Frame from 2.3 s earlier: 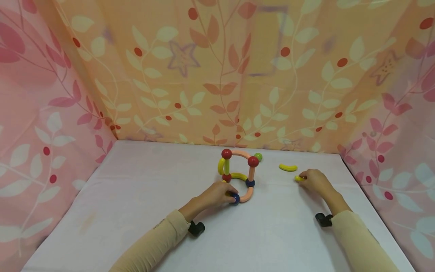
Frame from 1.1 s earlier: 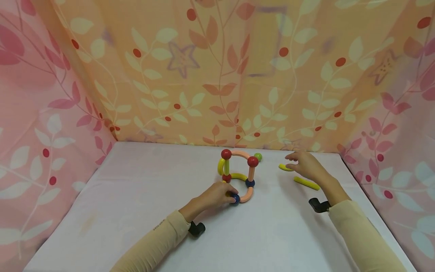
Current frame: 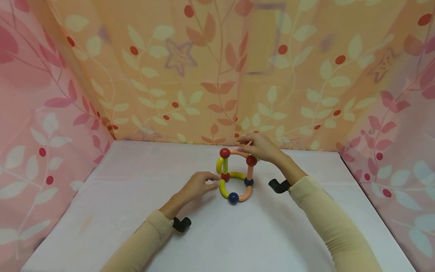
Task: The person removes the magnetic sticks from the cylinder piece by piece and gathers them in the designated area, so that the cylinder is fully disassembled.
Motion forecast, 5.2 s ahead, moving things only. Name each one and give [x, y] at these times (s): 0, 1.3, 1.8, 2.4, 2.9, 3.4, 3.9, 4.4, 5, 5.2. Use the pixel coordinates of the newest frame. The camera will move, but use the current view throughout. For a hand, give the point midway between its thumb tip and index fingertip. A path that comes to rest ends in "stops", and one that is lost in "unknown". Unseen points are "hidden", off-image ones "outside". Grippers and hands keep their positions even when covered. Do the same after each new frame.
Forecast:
yellow curved magnetic stick: [219, 164] [220, 163] [220, 164] [220, 164] [215, 170] [194, 172] [164, 174] [142, 178] [139, 180] [139, 180]
left hand: [219, 184] [221, 163] [221, 164] [221, 164] [215, 167] [193, 168] [162, 168] [139, 174] [136, 176] [135, 175]
right hand: [236, 146] [220, 154] stops

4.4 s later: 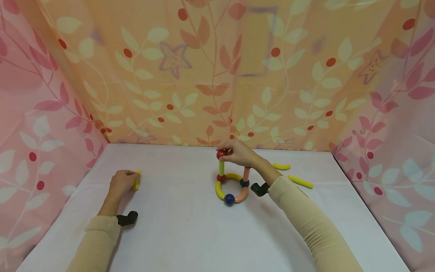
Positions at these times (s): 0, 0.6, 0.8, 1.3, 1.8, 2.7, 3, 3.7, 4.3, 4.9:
pink curved magnetic stick: hidden hidden hidden hidden hidden [232, 152] [232, 153] [232, 154] [235, 159] [235, 160]
left hand: [134, 177] [130, 179] [130, 178] [157, 168] [204, 157] [222, 153] stops
right hand: [217, 156] [216, 156] [216, 156] [215, 156] [218, 148] [228, 151] [227, 153] [228, 156] [230, 156] [230, 151]

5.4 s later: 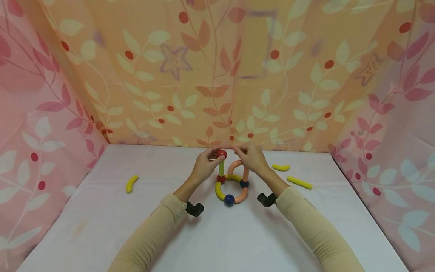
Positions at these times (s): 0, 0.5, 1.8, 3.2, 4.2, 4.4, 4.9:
pink curved magnetic stick: [233, 165] [233, 165] [235, 166] [234, 168] [234, 172] [233, 174] [216, 175]
left hand: [223, 152] [218, 150] [234, 169] [236, 168] [235, 173] [233, 175] [216, 177]
right hand: [232, 150] [233, 151] [234, 153] [245, 164] stops

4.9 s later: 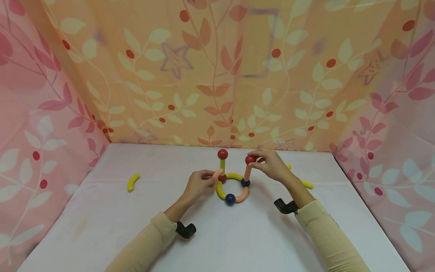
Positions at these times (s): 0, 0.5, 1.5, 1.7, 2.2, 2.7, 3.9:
pink curved magnetic stick: [217, 175] [189, 172] [147, 178] [148, 178] [144, 179] stops
left hand: [216, 177] [187, 173] [144, 179] [145, 180] [145, 173] [177, 173] [241, 173]

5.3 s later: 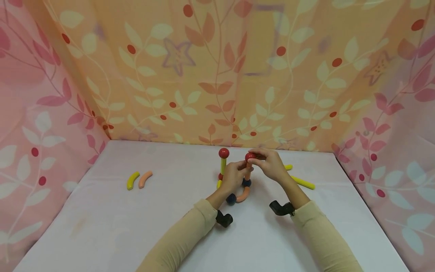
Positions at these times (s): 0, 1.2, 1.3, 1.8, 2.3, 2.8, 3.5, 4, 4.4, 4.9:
red magnetic ball: [250, 157] [263, 155] [263, 157] [258, 154] [250, 156] stops
left hand: [252, 166] [253, 166] [253, 166] [254, 166] [253, 166] [254, 166] [253, 167] [250, 173] [248, 178] [249, 182]
right hand: [248, 157] [261, 151] [261, 153] [257, 152] [258, 153] [259, 157] [257, 163] [252, 164] [250, 167] [248, 170]

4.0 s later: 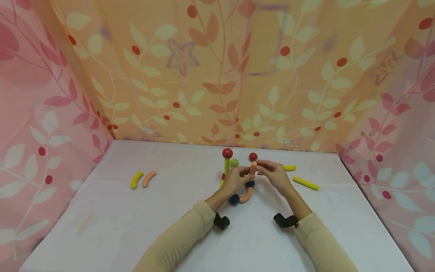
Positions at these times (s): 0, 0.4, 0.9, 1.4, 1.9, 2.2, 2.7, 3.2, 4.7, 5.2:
pink straight magnetic stick: [252, 172] [252, 171] [252, 172] [252, 171] [254, 171] [256, 170] [266, 170] [284, 174] [303, 192] [302, 192]
left hand: [253, 173] [251, 178] [252, 183] [251, 184] stops
right hand: [255, 165] [253, 168] [251, 170] [251, 169] [253, 167] [255, 167] [264, 167] [281, 171] [301, 192] [296, 187]

